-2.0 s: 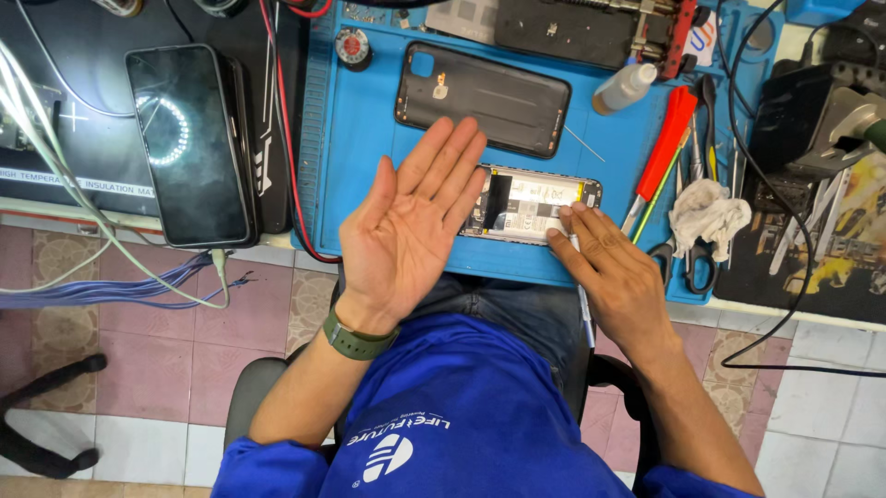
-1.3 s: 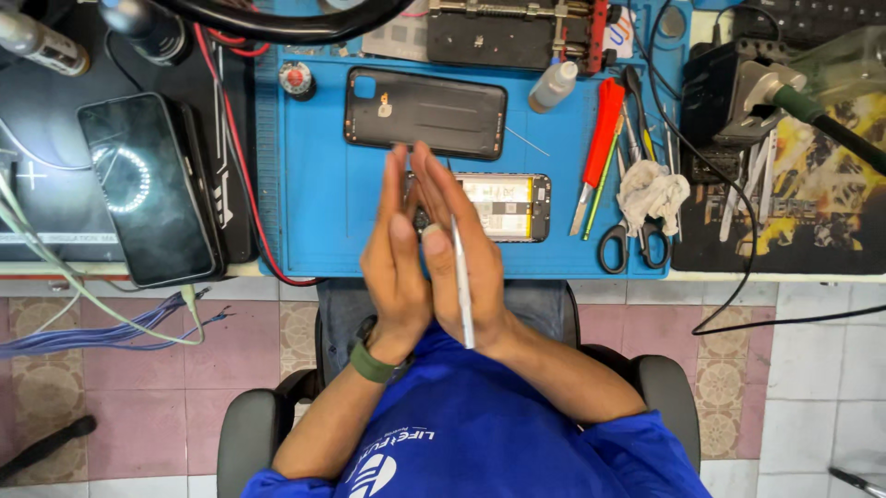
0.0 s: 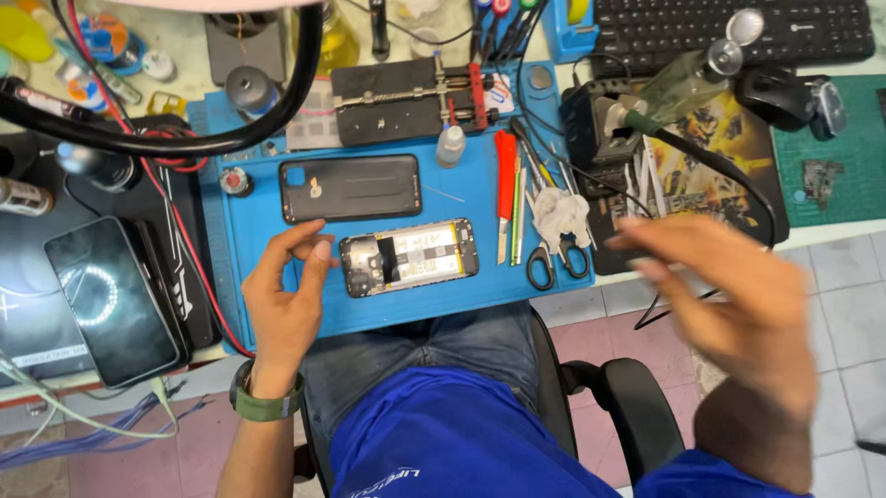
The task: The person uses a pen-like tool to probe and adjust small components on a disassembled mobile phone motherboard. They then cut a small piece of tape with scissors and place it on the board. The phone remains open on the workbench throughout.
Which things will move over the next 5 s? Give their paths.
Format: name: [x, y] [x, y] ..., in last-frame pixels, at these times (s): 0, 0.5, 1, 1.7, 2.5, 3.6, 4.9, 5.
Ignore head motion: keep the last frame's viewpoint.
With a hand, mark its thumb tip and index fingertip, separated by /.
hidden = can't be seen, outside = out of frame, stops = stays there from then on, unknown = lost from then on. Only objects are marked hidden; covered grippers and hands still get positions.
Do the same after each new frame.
black-handled scissors: [554, 242] [554, 242] [554, 242] [554, 242] [554, 242] hidden [574, 282] [545, 284]
small piece of clear tape: hidden hidden hidden hidden [583, 63] [653, 150] [474, 247] [483, 241]
left hand: [329, 246]/[321, 217] [580, 102]/[612, 9] [566, 87]/outside [567, 77]/outside [558, 84]/outside [643, 162]/[632, 153] [458, 269]/[459, 258] [465, 268]/[468, 254]
right hand: [643, 259]/[642, 225] [591, 32]/[584, 43] [578, 42]/[578, 56] [583, 43]/[578, 58] [573, 63]/[580, 73] [673, 156]/[665, 156] [576, 382]/[546, 269] [548, 382]/[517, 259]

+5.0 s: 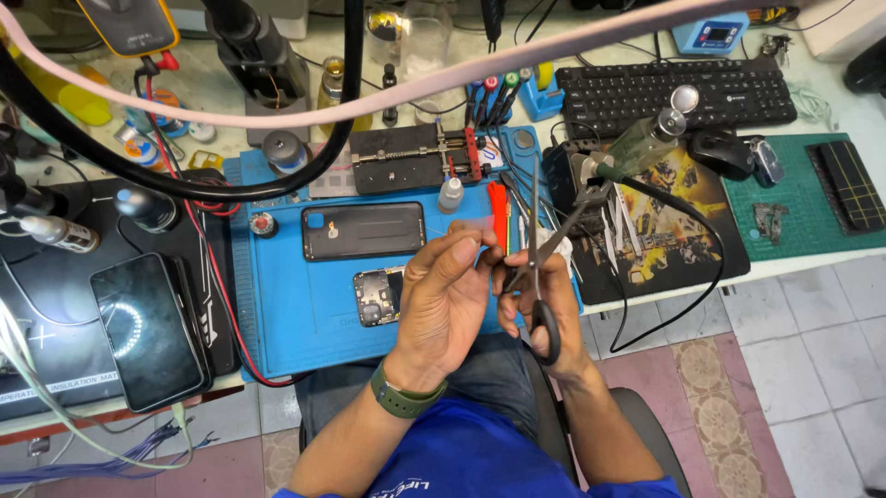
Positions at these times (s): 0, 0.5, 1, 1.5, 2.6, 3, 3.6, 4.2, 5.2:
black-handled scissors: [534, 270] [518, 278] [519, 273] [615, 243] [574, 308] [576, 307] [651, 241] [534, 297] [535, 295]
small piece of clear tape: [478, 227] [499, 213] [502, 211] [495, 247] [488, 294] [488, 293] [509, 272] [511, 288] [514, 282]
left hand: [463, 251]/[465, 238] [487, 237]/[499, 225] [493, 231]/[503, 214] [487, 248]/[484, 245] [490, 304]/[482, 296] [488, 305]/[485, 295] [488, 285]/[488, 276] [491, 296]/[494, 278] [495, 286]/[494, 269]
right hand: [537, 334]/[507, 244] [520, 329]/[518, 261] [514, 324]/[523, 270] [585, 297]/[609, 244] [610, 343]/[576, 287] [608, 344]/[577, 285] [618, 293]/[638, 231] [522, 351]/[539, 259] [528, 359]/[533, 268]

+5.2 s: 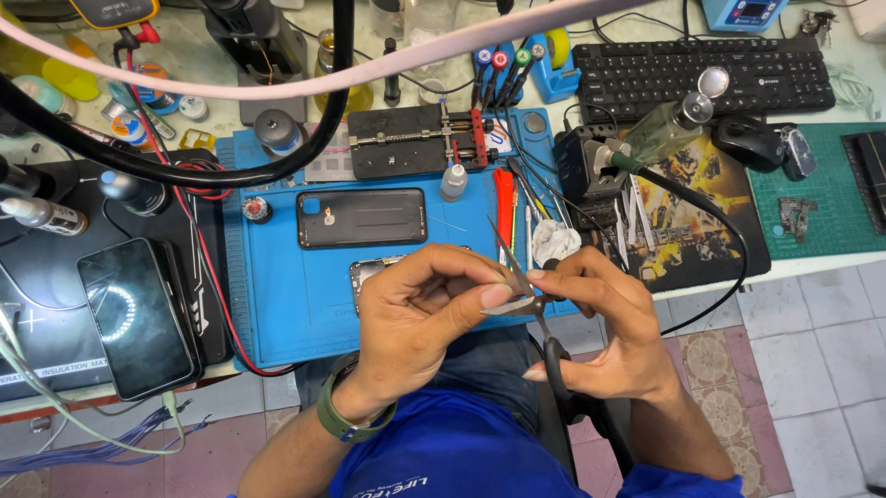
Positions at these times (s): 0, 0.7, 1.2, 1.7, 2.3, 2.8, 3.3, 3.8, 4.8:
black-handled scissors: [537, 300] [537, 300] [538, 298] [538, 298] [512, 278] [484, 263] [493, 267] [495, 262] [553, 234]
small piece of clear tape: [515, 293] [516, 294] hidden hidden hidden hidden [497, 275] [495, 266] [620, 248]
small piece of clear tape: hidden hidden hidden hidden [425, 235] [405, 248] [429, 259] [440, 269] [527, 164]
left hand: [494, 297]/[494, 278] [499, 301]/[497, 279] [496, 301]/[493, 276] [496, 299]/[490, 278] [499, 303]/[439, 230] [485, 287]/[401, 256] [497, 296]/[424, 272] [499, 288]/[435, 279] [564, 218]/[524, 168]
right hand: [527, 371]/[536, 276] [526, 372]/[536, 278] [528, 362]/[539, 279] [527, 351]/[544, 282] [520, 320]/[534, 257] [525, 292]/[548, 260] [502, 284]/[535, 256] [501, 277]/[523, 261] [622, 250]/[680, 238]

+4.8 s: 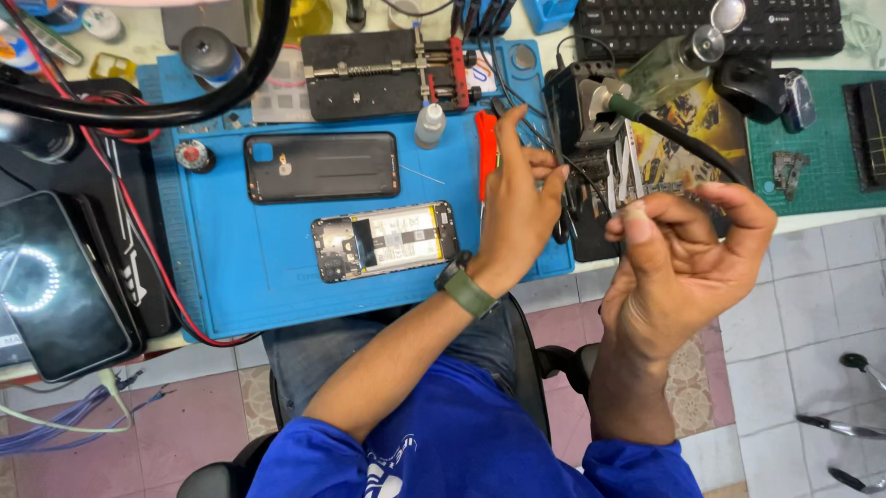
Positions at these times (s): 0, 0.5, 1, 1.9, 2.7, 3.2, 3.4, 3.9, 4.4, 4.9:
black-handled scissors: [551, 187] [518, 177] [518, 177] [531, 178] [561, 197] [504, 288] [498, 289] [502, 290] [495, 300] [500, 275]
small piece of clear tape: [631, 209] [516, 241] [500, 253] [485, 247] [457, 249] [487, 249] [486, 252] [485, 253] hidden hidden
small piece of clear tape: [525, 102] [444, 196] [457, 206] [429, 207] [403, 201] [442, 190] [441, 189] [443, 185] [445, 180] [386, 179]
left hand: [563, 168]/[521, 107] [480, 255]/[438, 200] [494, 262]/[449, 210] [467, 262]/[420, 212] [447, 263]/[396, 205] [473, 259]/[434, 195] [473, 259]/[432, 193] [472, 257]/[434, 190] [469, 257]/[435, 183] [415, 221]/[378, 177]
right hand: [634, 211]/[702, 198] [515, 256]/[552, 263] [510, 278]/[523, 284] [537, 214]/[549, 186] [542, 229]/[566, 188] [519, 352]/[486, 280] [500, 345]/[480, 272] [503, 343]/[500, 289] [498, 354]/[488, 291] [503, 320]/[522, 261]

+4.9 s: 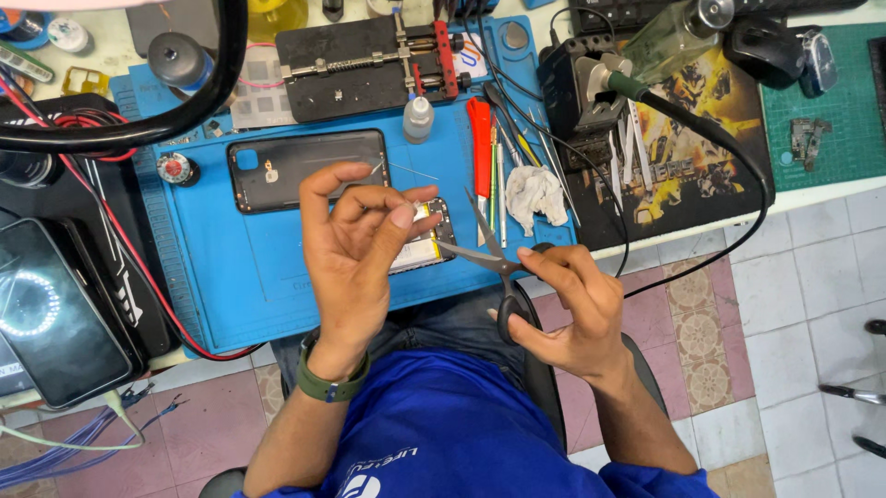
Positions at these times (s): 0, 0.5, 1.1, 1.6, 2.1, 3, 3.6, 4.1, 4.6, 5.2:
black-handled scissors: [503, 266] [455, 241] [498, 263] [504, 258] [526, 188] [488, 193] stops
opened phone with exposed battery: [385, 241] [385, 241] [385, 241] [385, 241] [385, 241] [380, 256] [372, 249] [365, 240] stops
small piece of clear tape: hidden hidden [510, 236] [525, 229] [559, 220] [436, 259] [381, 252] [358, 245] [357, 244] [349, 244]
small piece of clear tape: [377, 167] [357, 190] [402, 197] [419, 190] hidden hidden hidden hidden hidden hidden
left hand: [410, 213]/[368, 165] [456, 251]/[360, 192] [498, 278]/[402, 208] [503, 272]/[415, 199] [547, 186]/[429, 128] [353, 315]/[251, 212] [347, 284]/[222, 219] [331, 258]/[270, 221] stops
right hand: [506, 312]/[526, 251] [466, 301]/[484, 247] [519, 245]/[533, 192] [534, 245]/[556, 204] [561, 220]/[590, 210] [437, 262]/[447, 226] [391, 262]/[392, 223] [365, 251]/[364, 216] [364, 248]/[367, 217] [355, 247]/[351, 216]

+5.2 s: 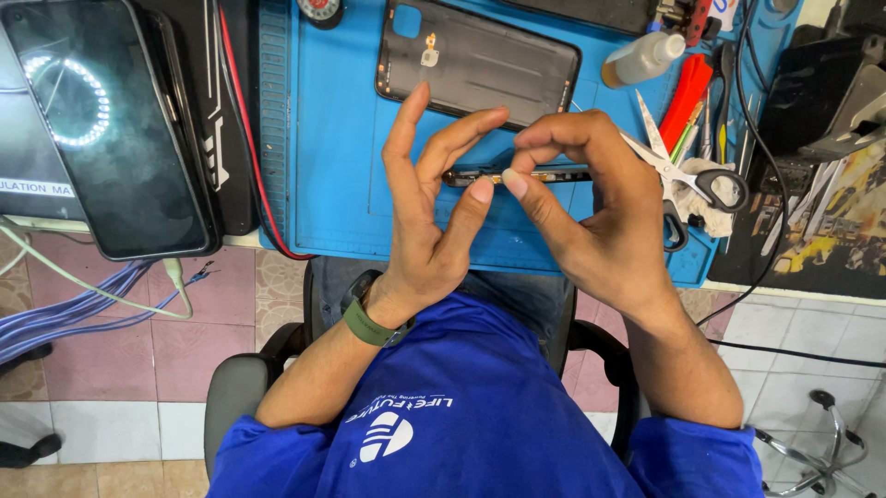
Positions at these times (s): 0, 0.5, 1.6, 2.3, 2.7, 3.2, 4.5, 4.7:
small piece of clear tape: [507, 174] [506, 175] [507, 173] [505, 176] [505, 180] [506, 179] [524, 164] [524, 164]
left hand: [486, 183]/[422, 102] [487, 182]/[420, 102] [491, 181]/[425, 102] [494, 179]/[433, 97] [489, 179]/[440, 101] [486, 179]/[438, 96] [509, 185]/[427, 106] [510, 181]/[426, 103]
right hand: [511, 180]/[530, 140] [510, 184]/[527, 143] [513, 180]/[526, 146] [508, 184]/[522, 148] [509, 189]/[517, 149] [511, 185]/[519, 150] [527, 176]/[552, 140] [525, 175]/[550, 139]

